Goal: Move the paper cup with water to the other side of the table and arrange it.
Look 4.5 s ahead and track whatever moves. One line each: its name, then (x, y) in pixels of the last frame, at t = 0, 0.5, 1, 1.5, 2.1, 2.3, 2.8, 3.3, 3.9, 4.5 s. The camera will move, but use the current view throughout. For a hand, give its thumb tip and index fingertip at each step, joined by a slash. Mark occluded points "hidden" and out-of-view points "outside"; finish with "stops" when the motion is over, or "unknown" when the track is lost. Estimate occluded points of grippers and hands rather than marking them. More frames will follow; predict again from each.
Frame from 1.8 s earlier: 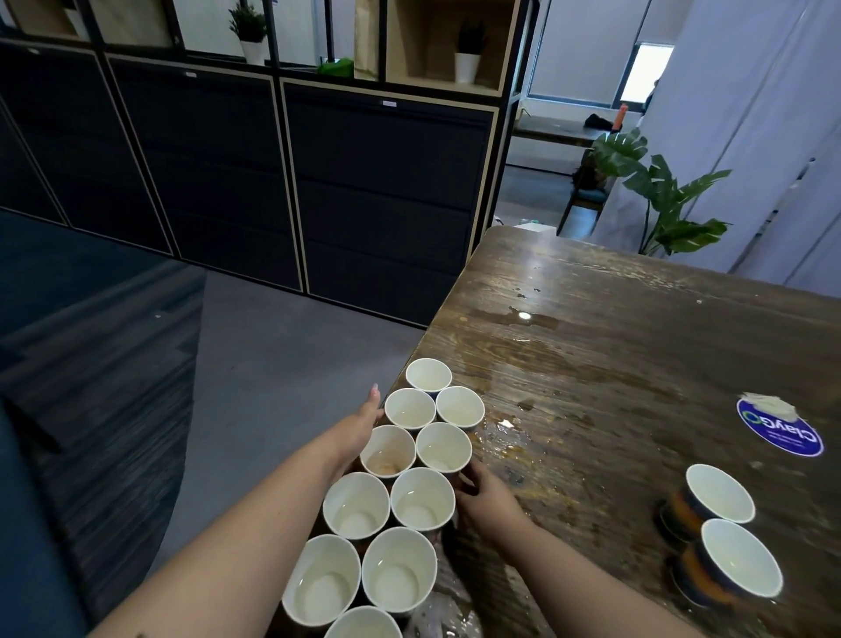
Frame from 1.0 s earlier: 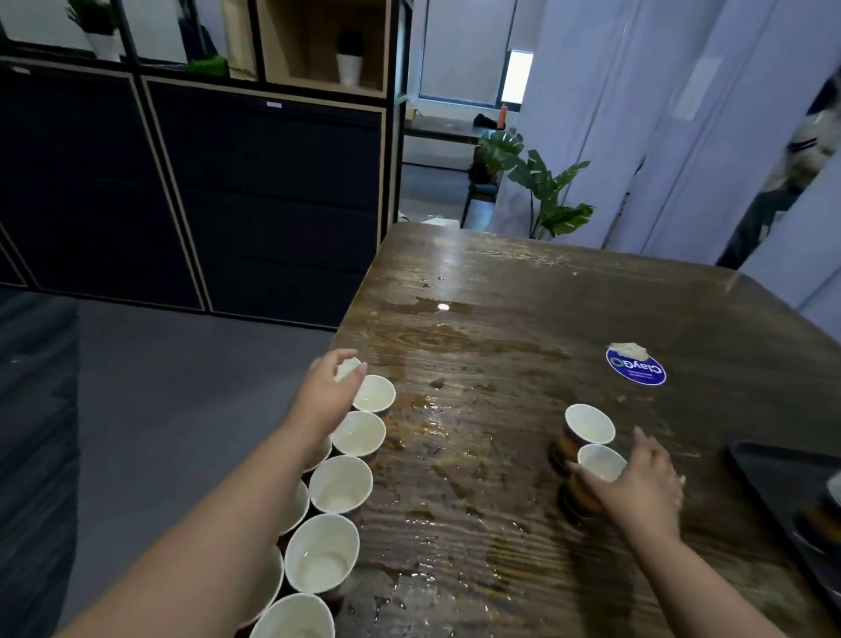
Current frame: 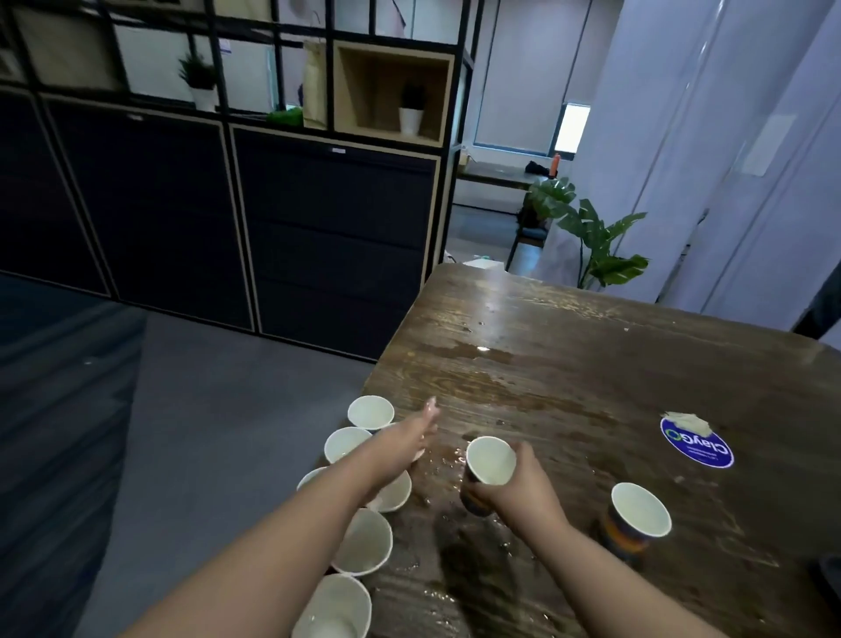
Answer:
blue and orange paper cup: (488, 470) (440, 420) (413, 410) stops
blue and orange paper cup: (633, 520) (633, 520) (633, 520) (633, 520) (621, 512) (585, 490) (455, 453) (443, 446) stops
left hand: (434, 399)/(444, 409) (333, 374)/(340, 397) (341, 384)/(364, 407) (357, 375)/(344, 388) (336, 414)/(330, 420) (327, 424)/(325, 433) (327, 430)/(330, 454) (323, 432)/(327, 444) (483, 410)/(487, 405) outside
right hand: (469, 492)/(499, 455) (415, 433)/(448, 414) (437, 377)/(424, 402) (459, 431)/(470, 415) (596, 525)/(643, 494) (563, 504)/(602, 471) (442, 470)/(468, 422) (418, 463)/(467, 409) (567, 542)/(582, 512) outside

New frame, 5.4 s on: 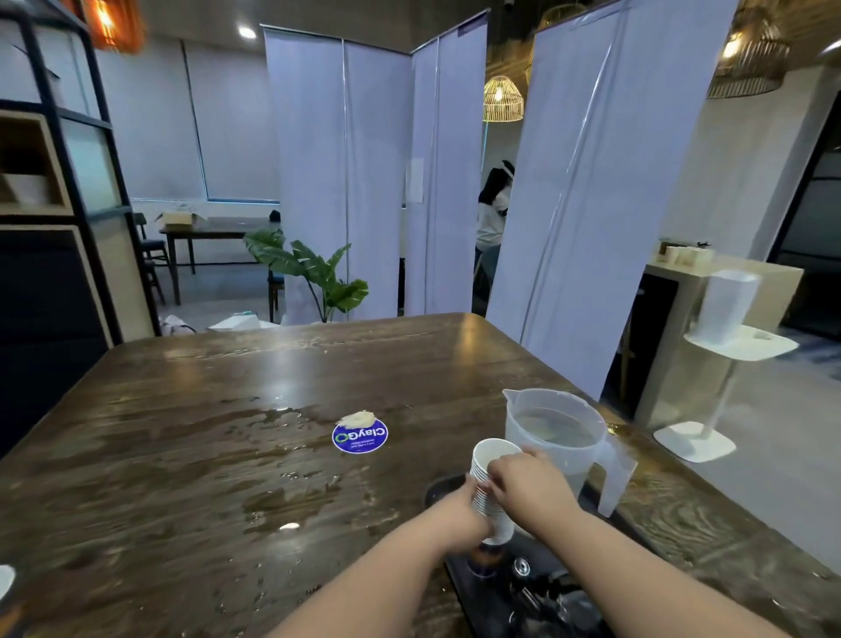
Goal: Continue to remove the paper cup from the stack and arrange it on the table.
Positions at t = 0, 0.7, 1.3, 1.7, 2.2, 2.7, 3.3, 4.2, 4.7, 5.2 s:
short stack of paper cups: (491, 464) (491, 445) (282, 628) outside outside outside outside outside outside outside
blue and orange paper cup: hidden hidden hidden hidden (274, 615) (298, 593) (289, 588) stops
stained blue and orange paper cup: hidden hidden hidden hidden hidden hidden hidden (279, 628) outside outside
left hand: (507, 524)/(489, 480) (477, 517)/(441, 457) outside/(307, 591) outside/(258, 634) outside outside outside outside outside outside
right hand: (485, 473)/(497, 476) (483, 430)/(502, 449) outside outside outside (304, 628)/(308, 634) outside (342, 600)/(344, 634) outside outside

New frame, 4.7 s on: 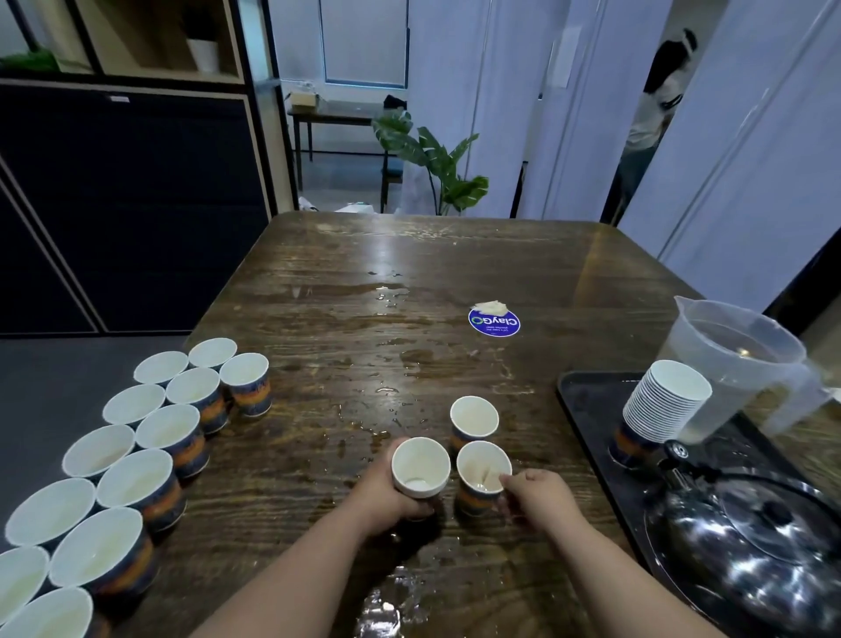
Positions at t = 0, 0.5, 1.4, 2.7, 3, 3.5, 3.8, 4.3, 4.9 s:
short stack of paper cups: (420, 471) (420, 472) (419, 496) (416, 473) (429, 460) (410, 449) (375, 404) (388, 412) (409, 420)
stained blue and orange paper cup: (482, 476) (478, 458) stops
blue and orange paper cup: hidden hidden (429, 472) (493, 527) stops
blue and orange paper cup: hidden hidden hidden hidden hidden (438, 428) (462, 335) (459, 376) (461, 379)
left hand: (430, 514)/(416, 448) (433, 518)/(417, 448) (426, 522)/(433, 451) (417, 516)/(423, 442) (430, 502)/(443, 431) (419, 486)/(438, 409) (402, 437)/(379, 376) (403, 440)/(383, 385) (423, 449)/(405, 396)
right hand: (497, 483)/(506, 505) (510, 468)/(513, 492) (456, 481)/(472, 489) (515, 492)/(546, 510) (475, 448)/(505, 467) (447, 414)/(478, 428) (490, 326)/(490, 350) (480, 362)/(488, 371) (492, 366)/(498, 394)

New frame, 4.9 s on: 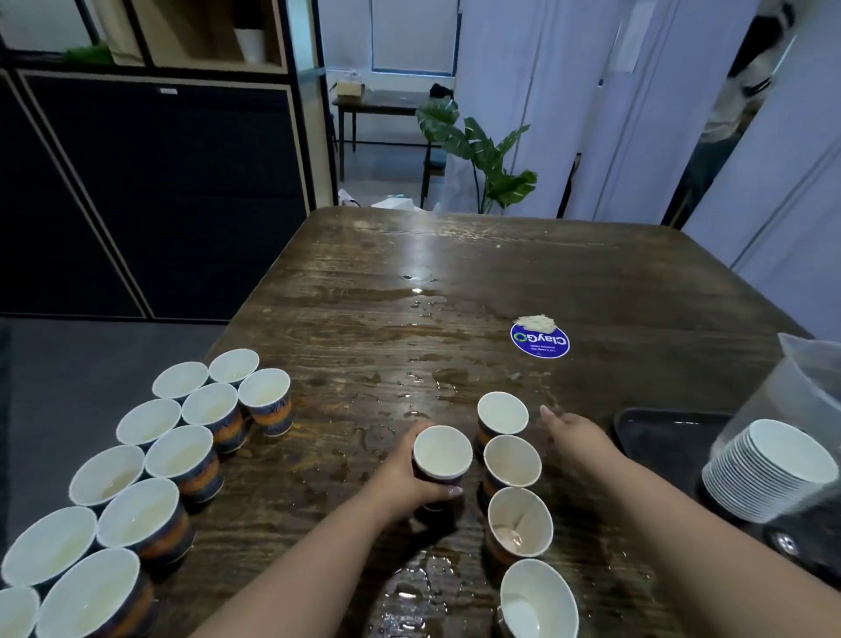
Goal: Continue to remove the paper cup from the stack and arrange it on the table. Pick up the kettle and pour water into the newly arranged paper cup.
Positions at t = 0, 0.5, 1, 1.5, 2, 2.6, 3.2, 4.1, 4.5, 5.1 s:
steel kettle: outside outside outside outside outside outside (661, 460) (627, 425) stops
left hand: (456, 498)/(438, 433) (475, 483)/(446, 381) outside outside outside (481, 388)/(478, 379) (465, 494)/(444, 416) (438, 431)/(456, 388) (462, 429)/(479, 399) (500, 389)/(546, 356)
right hand: (542, 404)/(546, 435) (724, 465)/(735, 500) outside outside outside outside (658, 359)/(719, 402) (591, 344)/(642, 364) (591, 345)/(639, 367) (584, 339)/(639, 354)

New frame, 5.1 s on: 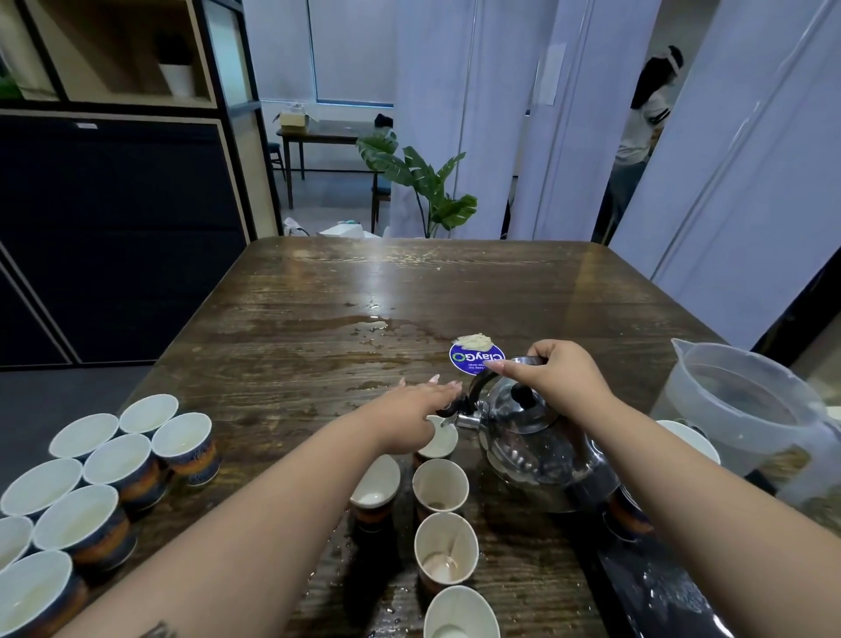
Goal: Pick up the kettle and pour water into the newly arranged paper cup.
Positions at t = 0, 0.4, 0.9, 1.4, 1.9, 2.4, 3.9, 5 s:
steel kettle: (536, 438) (541, 454) (556, 486) (555, 508) (556, 519) (578, 552) outside outside
left hand: (419, 416)/(462, 378) (427, 419)/(466, 379) (441, 442)/(485, 412) (428, 461)/(478, 428) (432, 465)/(485, 432) (442, 490)/(503, 468) (381, 592)/(398, 587) outside/(464, 602)
right hand: (489, 360)/(538, 371) (503, 362)/(558, 381) (506, 398)/(571, 410) (491, 410)/(556, 424) (498, 415)/(569, 434) (527, 449)/(597, 466) (574, 541)/(661, 563) (520, 613)/(604, 624)

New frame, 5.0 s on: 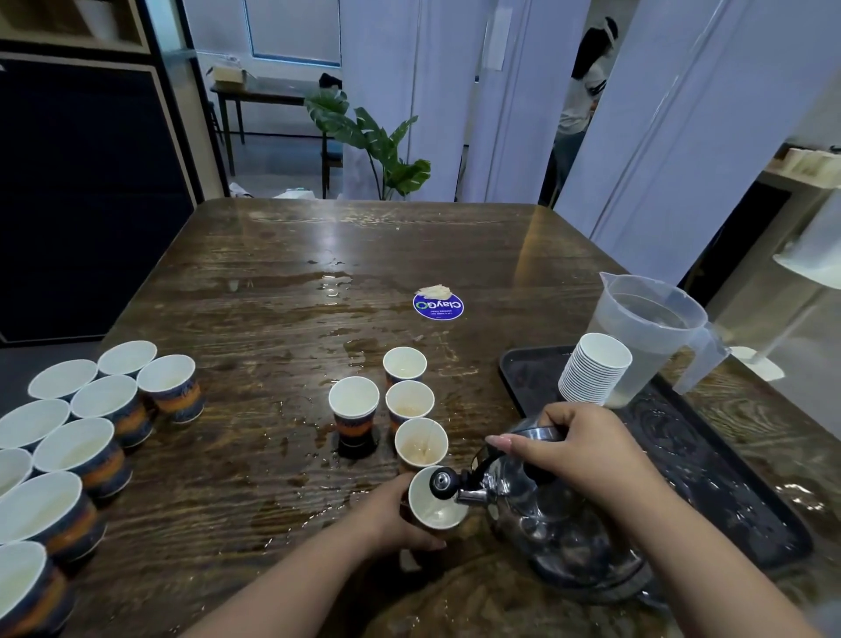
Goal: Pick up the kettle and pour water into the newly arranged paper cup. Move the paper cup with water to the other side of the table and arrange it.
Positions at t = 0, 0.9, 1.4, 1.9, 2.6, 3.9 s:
stained blue and orange paper cup: (420, 445) (420, 445) (420, 445) (420, 445) (420, 445) (391, 470)
blue and orange paper cup: (435, 501) (438, 505) (445, 460) (478, 381) (456, 381) (180, 580)
steel kettle: (559, 520) (562, 523) (620, 510) (694, 497) (675, 498) hidden
left hand: (441, 549)/(439, 480) (451, 550)/(443, 487) (464, 505)/(448, 452) (505, 419)/(481, 375) (480, 411)/(459, 366) (229, 594)/(184, 568)
right hand: (486, 441)/(544, 451) (516, 429)/(577, 456) (670, 389)/(651, 406) (800, 422)/(757, 441) (739, 444)/(725, 457) (374, 509)/(385, 458)

